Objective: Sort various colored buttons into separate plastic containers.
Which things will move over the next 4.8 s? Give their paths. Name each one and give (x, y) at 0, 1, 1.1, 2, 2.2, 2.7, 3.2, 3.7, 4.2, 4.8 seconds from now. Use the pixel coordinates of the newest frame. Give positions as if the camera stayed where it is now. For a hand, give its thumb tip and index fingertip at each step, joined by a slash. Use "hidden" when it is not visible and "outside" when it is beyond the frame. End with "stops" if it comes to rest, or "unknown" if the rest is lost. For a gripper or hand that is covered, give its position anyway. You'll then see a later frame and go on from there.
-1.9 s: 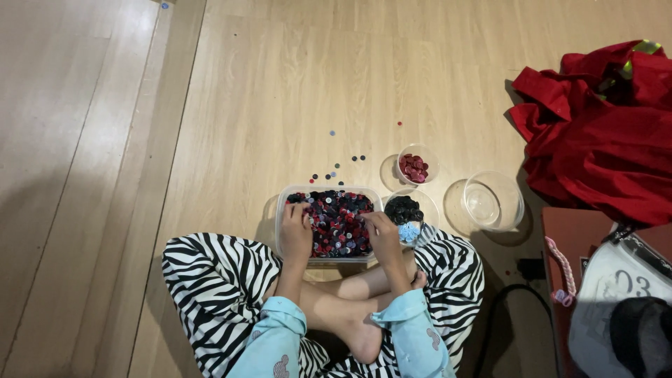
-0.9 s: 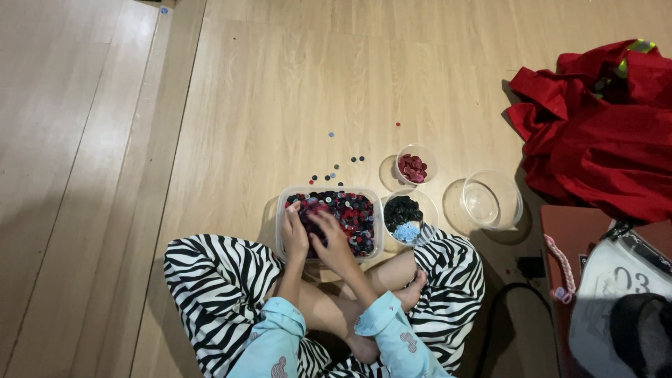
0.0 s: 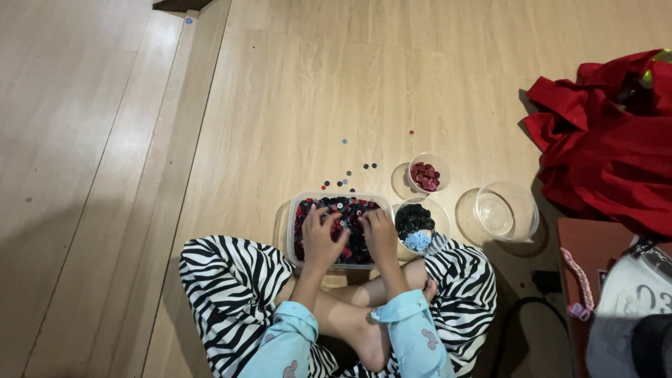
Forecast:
left hand: (348, 232)/(339, 217) (322, 221)/(324, 216) (336, 226)/(334, 221) (337, 237)/(328, 221) (335, 233)/(328, 230) (318, 224)/(310, 207) (308, 211)/(312, 200) (300, 211)/(313, 202) (331, 218)/(330, 210) (348, 236)/(349, 228)
right hand: (359, 218)/(364, 218) (411, 238)/(412, 234) (392, 235)/(389, 229) (381, 226)/(380, 223) (412, 225)/(412, 222) (359, 227)/(374, 213) (355, 213)/(355, 216) (352, 231)/(345, 216) (359, 230)/(356, 224) (361, 225)/(359, 224)

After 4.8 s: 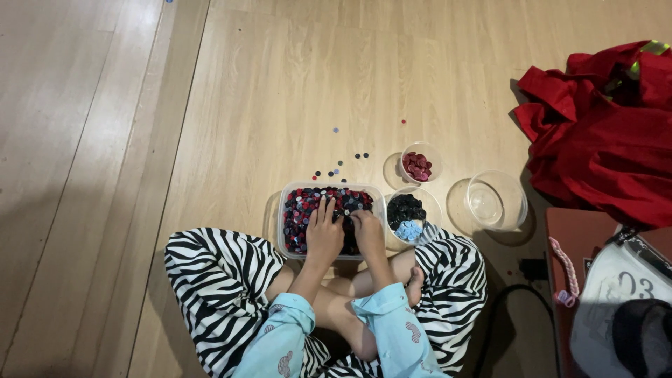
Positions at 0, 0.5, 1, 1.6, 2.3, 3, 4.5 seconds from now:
light blue button: (351, 215) (403, 222) hidden hidden hidden hidden hidden
light blue button: hidden hidden hidden hidden (366, 216) (404, 225) hidden
right hand: (353, 215)/(350, 215) (401, 228)/(402, 222) (357, 231)/(355, 226) (352, 224)/(354, 224) (366, 217)/(366, 217) (415, 239)/(410, 236) (413, 233)/(399, 230)

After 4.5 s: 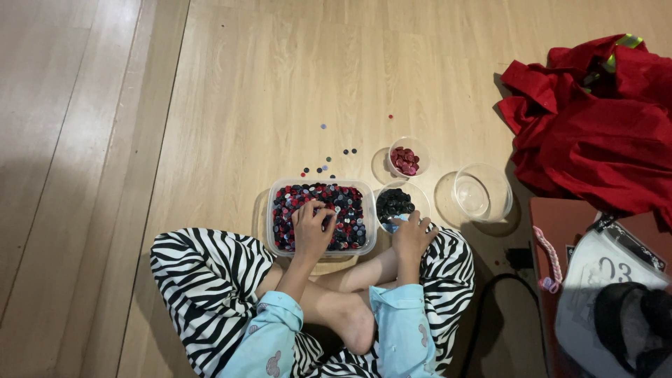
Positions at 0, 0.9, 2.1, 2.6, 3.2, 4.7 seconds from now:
light blue button: hidden hidden (355, 221) (382, 223) hidden hidden
left hand: (333, 215)/(332, 217) (331, 225)/(331, 222) (352, 222)/(349, 222) (347, 227)/(343, 225) (363, 216)/(359, 213) (333, 213)/(324, 215)
right hand: (404, 227)/(390, 224) (379, 219)/(385, 221) (356, 227)/(358, 220) (380, 223)/(381, 226) (383, 220)/(388, 216) (353, 226)/(356, 225)

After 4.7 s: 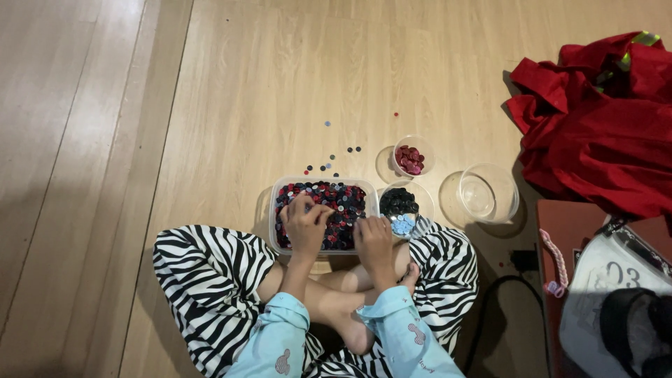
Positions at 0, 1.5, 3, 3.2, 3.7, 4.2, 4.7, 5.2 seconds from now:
left hand: (334, 210)/(325, 213) (305, 206)/(307, 198) (305, 208)/(299, 189) (295, 209)/(293, 189) (294, 211)/(294, 189) (303, 208)/(300, 190) (326, 219)/(319, 193) (299, 207)/(297, 193)
right hand: (354, 224)/(357, 223) (346, 222)/(347, 208) (393, 221)/(392, 222) (397, 221)/(392, 211) (385, 229)/(381, 224) (385, 225)/(386, 231) (386, 226)/(388, 228) (349, 213)/(352, 194)

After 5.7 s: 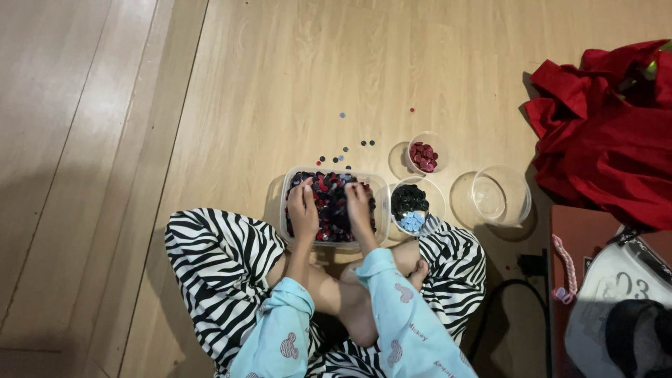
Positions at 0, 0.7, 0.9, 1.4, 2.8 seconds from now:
handful of mixed buttons: (331, 197) (321, 195) (325, 196) (308, 192) (319, 195)
left hand: (307, 187)/(312, 178) (299, 187)/(304, 175) (299, 186)/(302, 173) (292, 188)/(284, 176) (298, 191)/(295, 180)
right hand: (347, 183)/(345, 182) (322, 224)/(315, 216) (340, 223)/(337, 217) (322, 196)/(314, 182) (331, 179)/(329, 179)

